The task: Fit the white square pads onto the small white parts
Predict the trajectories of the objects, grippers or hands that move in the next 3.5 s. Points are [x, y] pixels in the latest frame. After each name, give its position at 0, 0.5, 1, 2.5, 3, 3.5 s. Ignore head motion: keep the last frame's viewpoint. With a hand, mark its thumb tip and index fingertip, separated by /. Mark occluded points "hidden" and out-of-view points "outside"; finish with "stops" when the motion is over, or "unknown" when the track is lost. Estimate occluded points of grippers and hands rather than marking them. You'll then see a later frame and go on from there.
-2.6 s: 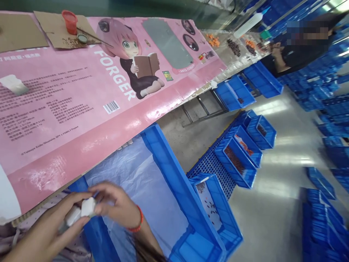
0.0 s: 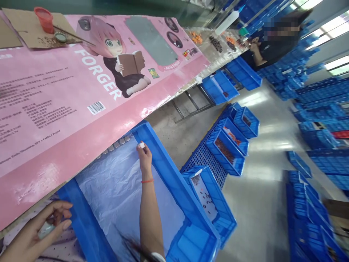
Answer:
small white part: [142, 146] [132, 136] [130, 136] hidden hidden hidden
small white part: [46, 230] [59, 218] [70, 208] hidden hidden hidden
right hand: [139, 141]/[139, 140] [133, 131]/[134, 132] [105, 177]/[107, 167] unknown

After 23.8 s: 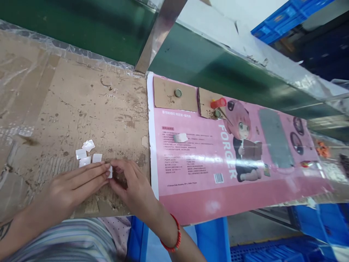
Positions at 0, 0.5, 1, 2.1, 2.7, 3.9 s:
small white part: [110, 172] [109, 171] [105, 155] [99, 102] stops
small white part: hidden hidden hidden outside outside [18, 160]
small white part: hidden hidden hidden outside outside [58, 184]
white square pad: [97, 158] [97, 158] hidden hidden hidden [100, 167]
left hand: [91, 186]/[108, 179] [91, 187]/[111, 178] [85, 171]/[103, 162] outside outside [41, 190]/[62, 178]
right hand: [111, 174]/[107, 167] [111, 175]/[104, 162] [109, 164]/[101, 152] outside outside [99, 168]/[100, 167]

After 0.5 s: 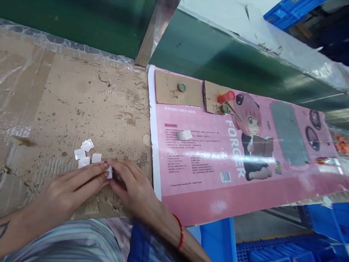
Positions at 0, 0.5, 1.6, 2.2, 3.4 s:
small white part: [109, 172] [104, 155] [98, 100] stops
small white part: hidden hidden outside outside [15, 161]
small white part: hidden hidden outside outside [57, 186]
white square pad: [97, 158] hidden hidden hidden [100, 168]
left hand: [90, 188]/[110, 179] [81, 173]/[101, 163] outside outside [40, 192]/[61, 179]
right hand: [111, 176]/[103, 163] [108, 164]/[100, 153] outside outside [99, 168]/[100, 167]

